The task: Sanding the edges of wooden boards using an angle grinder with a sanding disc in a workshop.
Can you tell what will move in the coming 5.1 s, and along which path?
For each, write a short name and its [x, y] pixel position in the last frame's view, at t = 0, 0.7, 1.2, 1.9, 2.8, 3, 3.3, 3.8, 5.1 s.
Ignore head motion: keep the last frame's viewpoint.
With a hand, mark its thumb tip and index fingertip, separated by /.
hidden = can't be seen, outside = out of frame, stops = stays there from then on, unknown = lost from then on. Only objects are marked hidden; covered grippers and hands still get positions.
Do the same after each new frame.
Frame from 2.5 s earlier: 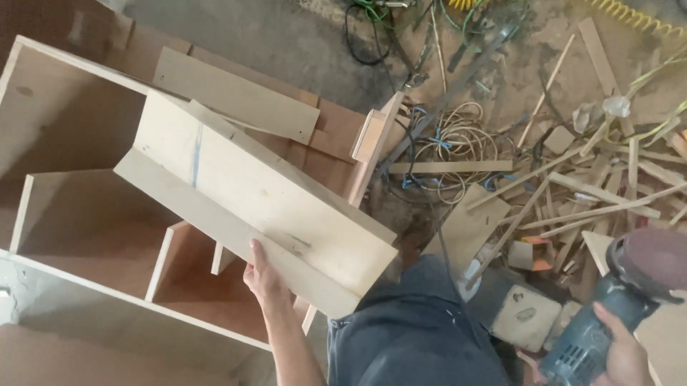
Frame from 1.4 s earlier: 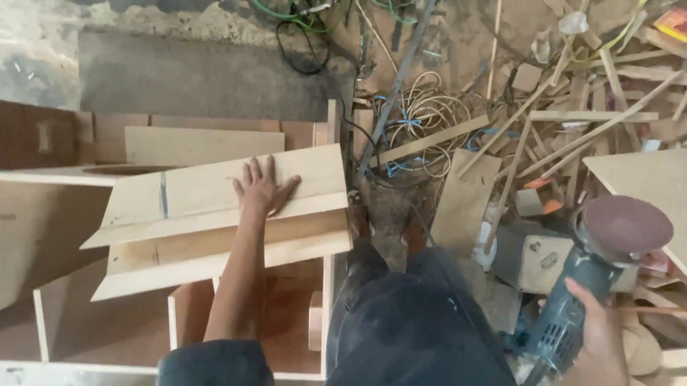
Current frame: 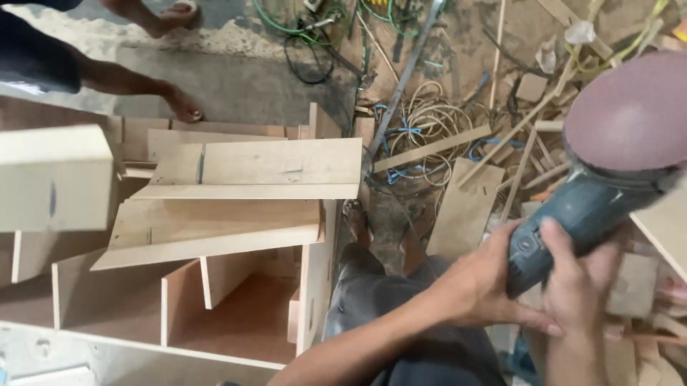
blue angle grinder with sanding disc: [585, 209] [476, 219] [432, 218] [409, 227] [394, 194] [393, 195] [393, 213] [393, 228] [393, 219]
angled plywood board with long blue stripe: [255, 169] [255, 169] [252, 160] [246, 166] [240, 166] [240, 166] [241, 167] [244, 167] [252, 166]
left hand: [543, 324]/[520, 229] [478, 298]/[461, 256] [335, 178]/[316, 160] [357, 180]/[344, 159] [327, 171]/[312, 150] stops
right hand: [555, 224]/[597, 196] [477, 191]/[465, 207] [410, 198]/[422, 201] [391, 204]/[404, 208] [377, 174]/[381, 188] [376, 176]/[379, 191] [377, 189]/[380, 205] [378, 202]/[382, 213] [378, 195]/[384, 207]

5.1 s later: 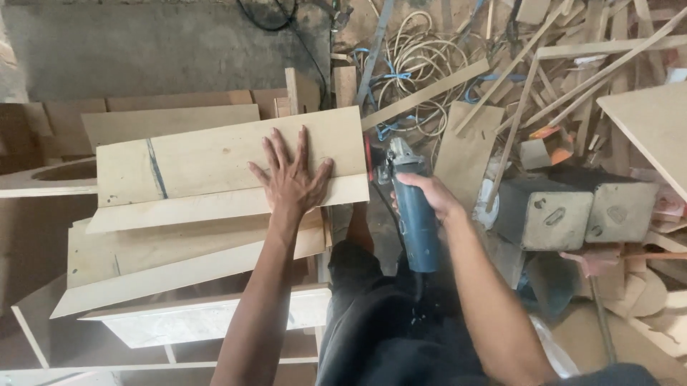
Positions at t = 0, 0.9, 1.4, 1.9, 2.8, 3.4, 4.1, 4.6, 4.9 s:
blue angle grinder with sanding disc: [412, 202] [463, 221] [474, 235] [486, 223] [422, 206] [403, 174] [401, 183] [402, 199] [399, 193]
angled plywood board with long blue stripe: [229, 169] [231, 168] [235, 167] [95, 137] [219, 179] stops
left hand: [331, 158]/[304, 127] [367, 150]/[326, 125] [320, 87]/[305, 93] outside [308, 134]/[274, 118] [310, 129]/[270, 111] stops
right hand: [392, 177]/[397, 186] [442, 197]/[450, 201] [463, 207]/[460, 219] [478, 197]/[472, 206] [398, 181]/[404, 186] [382, 150]/[387, 162] [378, 160]/[383, 172] [378, 175]/[385, 187] [375, 166]/[382, 180]

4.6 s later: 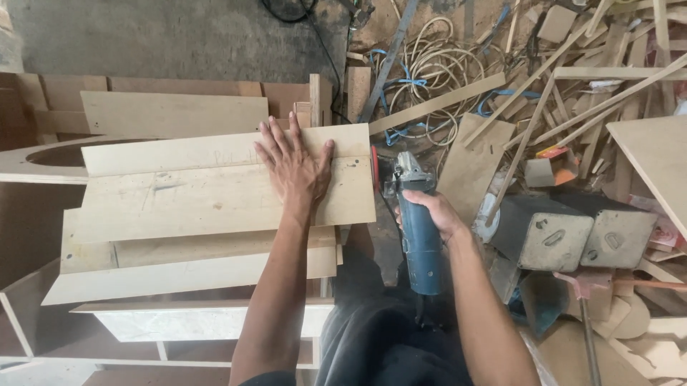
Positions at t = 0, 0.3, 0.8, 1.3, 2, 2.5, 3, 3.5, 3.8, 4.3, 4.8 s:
blue angle grinder with sanding disc: [419, 220] [416, 214] [417, 189] [444, 195] [418, 224] [420, 215] [417, 211] [413, 189] [438, 205] [424, 220] [416, 224]
left hand: [333, 141]/[291, 116] [333, 141]/[292, 116] [334, 139]/[295, 116] [378, 180]/[335, 134] [341, 151]/[302, 120] [341, 150]/[301, 120] [341, 152]/[302, 120] [342, 152]/[303, 120] [377, 178]/[334, 127] [371, 172]/[335, 128] [344, 159]/[324, 129]
right hand: [397, 194]/[401, 205] [394, 185]/[398, 198] [392, 163]/[397, 177] [420, 165]/[428, 170] [395, 199]/[399, 207] [394, 196]/[398, 208] [394, 191]/[397, 204] [387, 162]/[394, 177] [414, 177]/[422, 182] [401, 194]/[408, 198] [392, 199]/[398, 208]

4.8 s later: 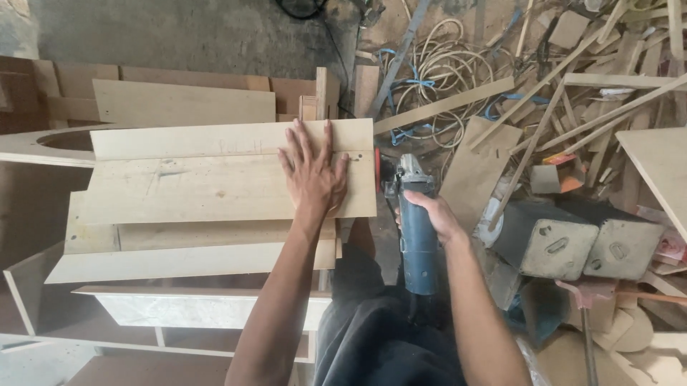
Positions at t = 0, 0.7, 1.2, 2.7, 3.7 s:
blue angle grinder with sanding disc: [418, 221] [417, 211] [421, 181] [425, 226] [427, 285]
right hand: [394, 195]/[399, 205] [395, 183]/[399, 196] [397, 154]/[401, 169] [401, 199]/[406, 206] [404, 254]/[408, 270]

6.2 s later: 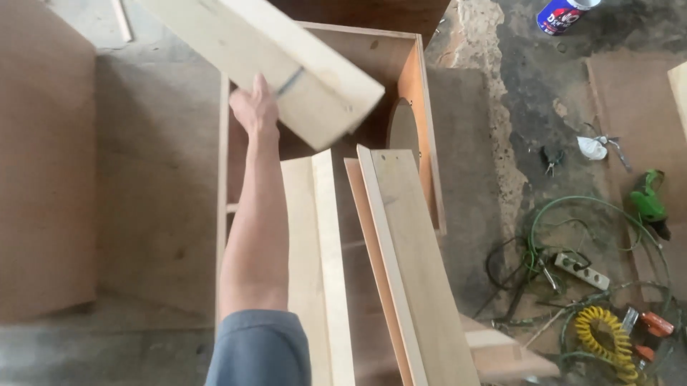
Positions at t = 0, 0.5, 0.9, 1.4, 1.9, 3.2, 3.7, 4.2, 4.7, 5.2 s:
angled plywood board with long blue stripe: [263, 54] [292, 88] [302, 86] stops
angled plywood board with short blue mark: [311, 273] [311, 273] [301, 275] [454, 335] [480, 289] [512, 330] [499, 316] [501, 315] [507, 320] [508, 324]
left hand: [261, 79]/[263, 98] [263, 85]/[255, 106] [278, 286]/[271, 316] [427, 371]/[402, 357] [470, 301]/[434, 292] [516, 380]/[528, 338] [512, 379]/[525, 337] [512, 378]/[525, 336] [512, 380]/[528, 339] outside/[525, 343]

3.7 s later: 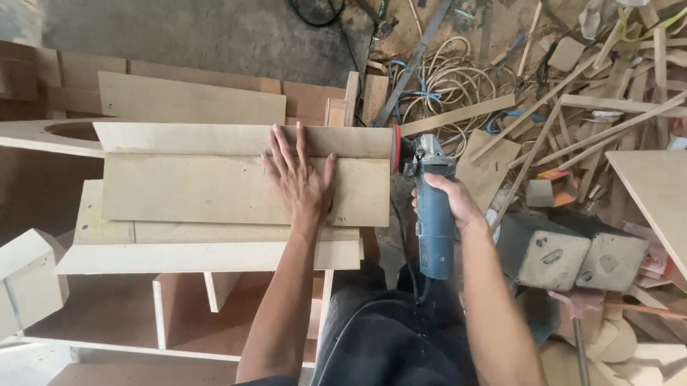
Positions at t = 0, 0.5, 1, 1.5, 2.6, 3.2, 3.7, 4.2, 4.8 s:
blue angle grinder with sanding disc: [436, 204] [432, 216] [430, 218] [433, 219] [437, 216] [434, 201] [430, 226] [437, 231] [437, 263]
left hand: [334, 155]/[298, 124] [333, 155]/[298, 123] [333, 157]/[299, 123] [346, 163]/[303, 128] [370, 176]/[353, 145] stops
right hand: [418, 178]/[421, 187] [415, 191]/[416, 201] [411, 191]/[413, 201] [413, 192]/[417, 202] [418, 191]/[422, 198] [416, 176]/[419, 187] [413, 198]/[415, 210] [421, 204]/[421, 214] [419, 232]/[419, 246]

